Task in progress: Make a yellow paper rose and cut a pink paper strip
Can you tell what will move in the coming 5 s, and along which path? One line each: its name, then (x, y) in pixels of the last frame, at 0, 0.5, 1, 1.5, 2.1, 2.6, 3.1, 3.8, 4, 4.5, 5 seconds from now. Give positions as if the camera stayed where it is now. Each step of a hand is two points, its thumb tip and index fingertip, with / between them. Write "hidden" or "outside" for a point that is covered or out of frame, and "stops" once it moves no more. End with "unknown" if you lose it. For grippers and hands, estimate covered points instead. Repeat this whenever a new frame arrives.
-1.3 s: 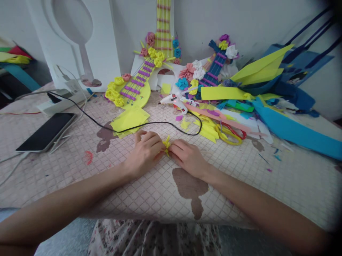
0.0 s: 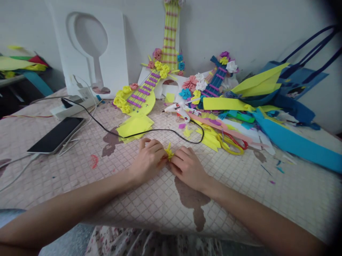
yellow paper flower: (169, 152) (169, 154) (168, 154) (169, 153) (170, 155) (169, 155) (164, 157) (163, 156) (163, 156) (161, 154) (161, 153)
white hot glue gun: (177, 110) (177, 110) (177, 110) (177, 110) (177, 110) (177, 110) (177, 110) (177, 110) (177, 110) (176, 107) (197, 127)
thin wooden stick: hidden hidden hidden (200, 160) (184, 160) (209, 139) (228, 153) (228, 153) (228, 153) hidden hidden
left hand: (166, 156)/(164, 160) (166, 158)/(165, 160) (166, 158)/(166, 160) (168, 157)/(165, 161) (168, 158)/(167, 161) (167, 158)/(166, 161) (161, 159)/(161, 163) (160, 160)/(161, 163) (160, 160)/(160, 163) (159, 158)/(159, 161) (159, 156)/(159, 159)
right hand: (170, 163)/(172, 166) (173, 160)/(173, 161) (173, 159)/(171, 162) (172, 160)/(173, 162) (192, 162)/(194, 165) (212, 143)/(211, 143) (216, 141)/(215, 141) (214, 137)/(211, 135) (208, 128)/(207, 125) (180, 113)/(182, 111) (199, 139)/(196, 137)

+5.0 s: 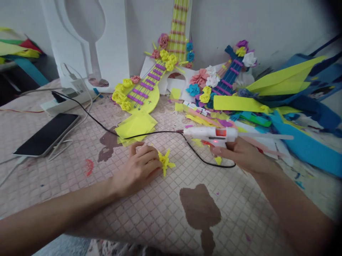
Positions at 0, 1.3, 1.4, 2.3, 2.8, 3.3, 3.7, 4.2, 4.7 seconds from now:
white hot glue gun: (211, 135) (199, 171) (199, 171) (201, 124) (179, 104) (186, 103) (209, 120) (210, 168) (199, 171)
left hand: (163, 166)/(163, 169) (164, 168)/(164, 169) (163, 167)/(164, 169) (164, 169)/(167, 155) (163, 167)/(167, 156) (163, 166)/(165, 166) stops
right hand: (212, 149)/(206, 143) (204, 177)/(201, 174) (204, 176)/(202, 174) (200, 134)/(198, 129) (177, 113)/(178, 111) (183, 112)/(184, 111) (203, 132)/(203, 136) (211, 173)/(210, 170) (205, 174)/(202, 171)

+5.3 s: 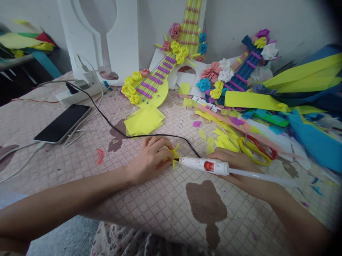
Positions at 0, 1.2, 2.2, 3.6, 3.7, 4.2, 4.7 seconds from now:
white hot glue gun: (205, 166) (208, 163) (206, 158) (191, 104) stops
left hand: (172, 159)/(173, 161) (171, 158)/(172, 160) (172, 158)/(174, 154) (171, 159)/(174, 151) stops
right hand: (211, 169)/(209, 168) (212, 168)/(214, 168) (211, 166)/(209, 161) (188, 147)/(187, 132) (182, 159)/(180, 143) (179, 160)/(176, 146) (178, 160)/(176, 146)

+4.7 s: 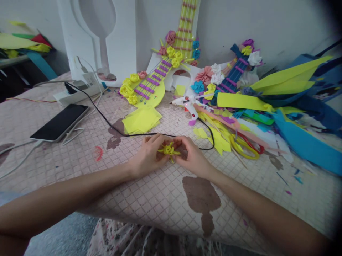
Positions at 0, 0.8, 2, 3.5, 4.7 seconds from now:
left hand: (168, 154)/(173, 145) (76, 120)/(64, 106) (77, 142)/(73, 133) (71, 150)/(71, 139) (69, 110)/(57, 93)

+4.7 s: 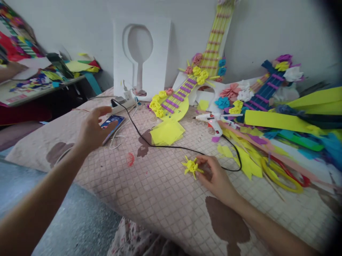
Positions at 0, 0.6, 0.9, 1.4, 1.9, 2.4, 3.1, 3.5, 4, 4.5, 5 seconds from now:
thin wooden stick: (275, 188) (275, 188) (275, 188) (275, 188) (275, 188) (275, 188) (275, 188) (275, 188) (275, 188) (253, 175) (230, 161)
left hand: (117, 122)/(110, 109) (178, 165)/(182, 149) (193, 171)/(201, 155) (191, 168)/(198, 159) (195, 171)/(201, 159) (193, 171)/(201, 159) (188, 157)/(191, 154) (185, 156)/(185, 158) (186, 157)/(184, 157) (187, 156)/(187, 158) (186, 164)/(187, 165)
right hand: (199, 172)/(197, 158) (198, 172)/(197, 159) (199, 172)/(198, 159) (199, 173)/(198, 159) (200, 174)/(197, 160) (200, 176)/(197, 162) (212, 168)/(207, 169) (238, 156)/(235, 157) (254, 158)/(257, 161) (258, 153)/(256, 148) (227, 163)/(226, 166)

